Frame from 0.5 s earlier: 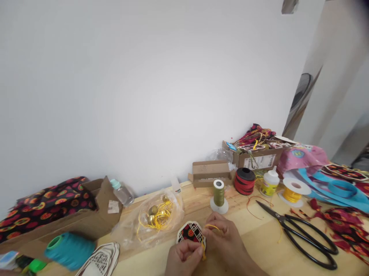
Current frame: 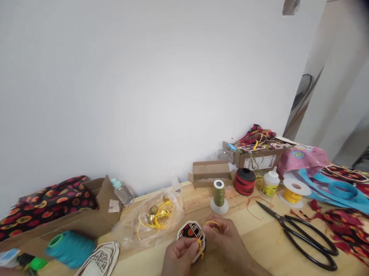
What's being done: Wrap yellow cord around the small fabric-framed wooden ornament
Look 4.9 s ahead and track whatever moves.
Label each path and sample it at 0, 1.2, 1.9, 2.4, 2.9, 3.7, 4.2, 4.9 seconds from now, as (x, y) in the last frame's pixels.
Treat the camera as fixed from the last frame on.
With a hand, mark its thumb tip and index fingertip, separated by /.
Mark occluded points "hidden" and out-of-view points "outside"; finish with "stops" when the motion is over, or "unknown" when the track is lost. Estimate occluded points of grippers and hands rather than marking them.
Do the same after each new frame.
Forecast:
yellow cord: (202, 239) (203, 239) (198, 234) (201, 236) (198, 239) (192, 243) (194, 247) (194, 242)
left hand: (200, 242)/(199, 242) (200, 241)/(200, 242) (195, 237)/(196, 239) (199, 240)/(199, 241) (199, 241)/(200, 239) (193, 239)/(194, 239) stops
right hand: (205, 227)/(206, 237) (203, 226)/(205, 236) (199, 241)/(196, 239) (200, 230)/(201, 244) (199, 228)/(204, 244) (219, 218)/(219, 226) (198, 244)/(192, 239) (196, 234)/(195, 242)

